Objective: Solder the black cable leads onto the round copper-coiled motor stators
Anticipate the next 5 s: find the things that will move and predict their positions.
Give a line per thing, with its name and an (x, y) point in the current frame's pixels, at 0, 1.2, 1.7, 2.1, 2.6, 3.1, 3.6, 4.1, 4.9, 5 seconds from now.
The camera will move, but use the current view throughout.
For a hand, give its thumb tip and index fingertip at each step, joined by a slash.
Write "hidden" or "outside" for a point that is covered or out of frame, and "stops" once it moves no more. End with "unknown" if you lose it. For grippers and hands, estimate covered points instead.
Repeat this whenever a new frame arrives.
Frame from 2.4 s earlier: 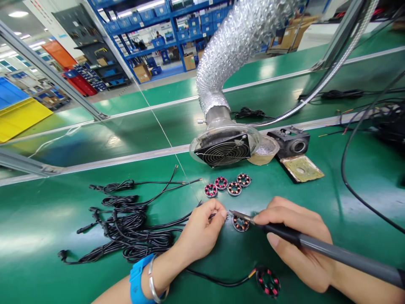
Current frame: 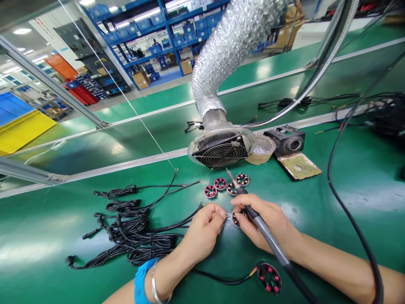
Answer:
soldering iron: (263, 228) (299, 236) (303, 237) (263, 237) (263, 238) (262, 236) (261, 234) (308, 235) (304, 238) (305, 239)
left hand: (227, 210)/(223, 221) (223, 211)/(222, 222) (223, 213)/(222, 223) (225, 210)/(223, 225) (226, 214)/(225, 227) (228, 220)/(225, 227) (227, 216)/(225, 227) stops
right hand: (242, 213)/(232, 205) (268, 231)/(255, 227) (271, 228)/(258, 223) (240, 220)/(229, 217) (240, 225)/(227, 221) (237, 225)/(225, 219) (241, 222)/(226, 215) (273, 229)/(255, 220) (272, 233)/(259, 232) (275, 235)/(260, 233)

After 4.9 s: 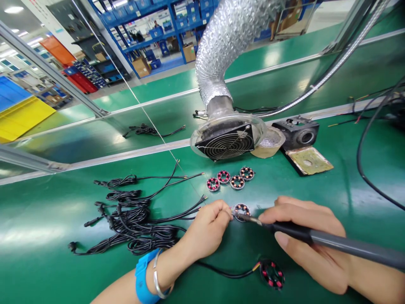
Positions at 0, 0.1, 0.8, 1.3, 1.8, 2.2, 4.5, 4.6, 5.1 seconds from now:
soldering iron: (316, 237) (318, 239) (338, 224) (343, 173) (260, 227) (265, 216) hidden (213, 210) (167, 91)
round copper-coiled stator: (242, 213) (242, 213) (242, 213) (242, 213) (234, 215) (238, 211) hidden (196, 193) (172, 151)
round copper-coiled stator: (272, 274) (272, 274) (272, 274) (272, 274) (272, 274) (272, 274) hidden (191, 203) (171, 156)
bundled black cable: (152, 240) (152, 240) (151, 242) (144, 251) (150, 244) (154, 240) outside hidden (90, 114)
bundled black cable: (217, 270) (217, 270) (217, 270) (217, 270) (217, 270) (217, 270) outside outside (94, 123)
left hand: (229, 210)/(229, 221) (229, 210)/(229, 221) (230, 211)/(229, 221) (227, 206)/(222, 216) (225, 219)/(228, 222) (230, 218)/(233, 220) (57, 301)/(70, 283) (29, 269)/(51, 250) (105, 130)/(101, 118)
right hand: (280, 230)/(266, 229) (283, 232)/(267, 230) (292, 211)/(278, 204) (308, 156)/(305, 141) (242, 219)/(233, 218) (243, 216)/(237, 206) unknown

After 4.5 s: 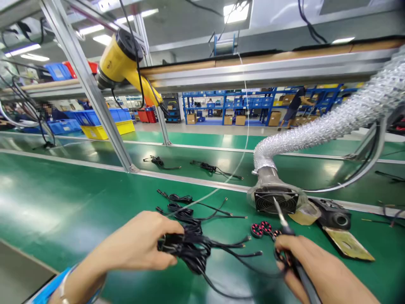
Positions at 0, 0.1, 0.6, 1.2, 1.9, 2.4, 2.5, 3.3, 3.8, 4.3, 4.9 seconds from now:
soldering iron: hidden (277, 239) (230, 149) (232, 148) (265, 186) (322, 253) (320, 271) (303, 252) (315, 286) (315, 296) (317, 297)
round copper-coiled stator: hidden (261, 224) (245, 190) (231, 160) stops
round copper-coiled stator: hidden (256, 230) (242, 193) (231, 162) stops
round copper-coiled stator: (277, 236) (277, 236) (277, 236) (277, 236) (277, 236) (277, 236) (277, 236) (286, 257) (294, 274) (296, 297) (293, 294)
bundled black cable: (177, 247) (168, 216) (193, 146) (208, 163) stops
bundled black cable: (184, 253) (175, 228) (187, 150) (205, 165) stops
bundled black cable: (209, 167) (209, 167) (209, 167) (197, 162) (189, 159) (152, 197) (182, 241) (189, 277) stops
thin silver solder wire: (246, 144) (246, 144) (246, 144) (246, 144) (246, 144) (246, 144) (259, 171) (252, 134) (240, 150) (256, 162) (256, 168)
left hand: (171, 256)/(175, 249) (163, 226)/(168, 221) (183, 158)/(183, 150) (215, 173)/(215, 169) (203, 164)/(201, 160) (167, 172)/(174, 171) (191, 213)/(198, 216) (291, 245)/(293, 236) (279, 263)/(280, 262) (285, 278)/(283, 280) (289, 286)/(283, 282)

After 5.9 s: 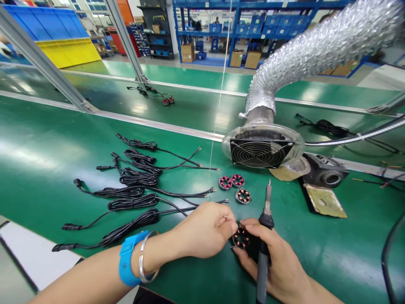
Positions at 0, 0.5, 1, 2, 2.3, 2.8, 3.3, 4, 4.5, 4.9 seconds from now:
soldering iron: (263, 258) (265, 254) (264, 247) (266, 244) (266, 246) (284, 258) (277, 263) (272, 255) (281, 249) (274, 252)
round copper-coiled stator: (241, 236) (245, 233) (249, 230) (253, 231) (254, 231) (262, 231) (258, 233) (253, 236) stops
bundled black cable: (131, 226) (131, 226) (131, 226) (131, 226) (126, 209) (148, 224) (149, 226) (144, 230) (144, 228) (142, 224)
thin silver solder wire: (219, 106) (219, 104) (231, 99) (214, 95) (235, 13) stops
left hand: (236, 224)/(230, 235) (239, 224)/(228, 235) (222, 231)/(219, 237) (182, 179)/(178, 181) (205, 187)/(198, 188) (235, 234)/(229, 235) (248, 229)/(233, 250) (247, 221)/(240, 233) (244, 226)/(240, 236) (238, 230)/(236, 234)
right hand: (245, 245)/(246, 227) (248, 241)/(248, 225) (248, 237)/(248, 220) (251, 238)/(251, 217) (251, 237)/(250, 217) (262, 237)/(264, 229) (253, 243)/(259, 238) (250, 240)/(260, 232) (252, 236)/(263, 226) (252, 237)/(253, 227)

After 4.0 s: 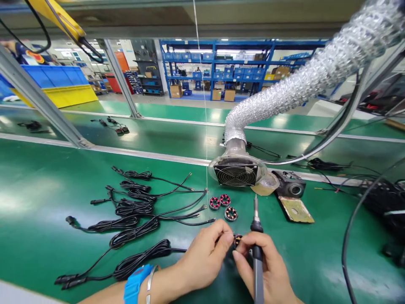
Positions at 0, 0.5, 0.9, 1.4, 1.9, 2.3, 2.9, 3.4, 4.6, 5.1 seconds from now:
soldering iron: (258, 262) (264, 256) (259, 259) (258, 259) (253, 262) (248, 251) (285, 258) (299, 257) (293, 276) (284, 268)
bundled black cable: (143, 258) (140, 255) (140, 250) (142, 249) (143, 250) (144, 248) (146, 245) stops
left hand: (234, 234)/(231, 247) (234, 240)/(232, 251) (230, 246)/(229, 252) (228, 245)/(227, 250) (230, 241)/(229, 248) (226, 235)/(224, 239) (224, 234)/(224, 239) (224, 236)/(224, 240) stops
right hand: (240, 253)/(246, 242) (242, 249)/(248, 236) (241, 250)/(240, 239) (243, 245)/(238, 240) (242, 246)/(236, 243) (240, 236)/(234, 230) (262, 243)/(253, 224) (270, 246)/(264, 238) (270, 265)/(259, 251) (263, 254)/(254, 235)

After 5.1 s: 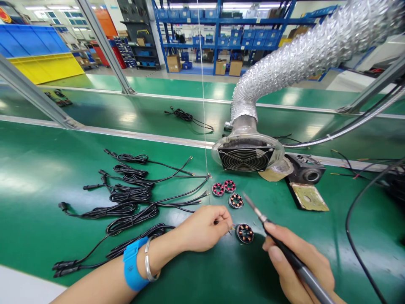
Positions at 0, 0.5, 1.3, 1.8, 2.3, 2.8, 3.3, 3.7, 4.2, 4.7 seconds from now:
soldering iron: (301, 269) (269, 255) (266, 254) (269, 254) (268, 247) (281, 249) (332, 277) (322, 271) (326, 282) (327, 282)
right hand: (272, 248)/(265, 229) (247, 236)/(238, 230) (245, 234)/(238, 227) (246, 234)/(241, 226) (245, 234)/(240, 219) (256, 231)/(252, 220) (295, 259)/(283, 247) (289, 257)/(277, 246) (290, 267)/(278, 252) (293, 264)/(282, 245)

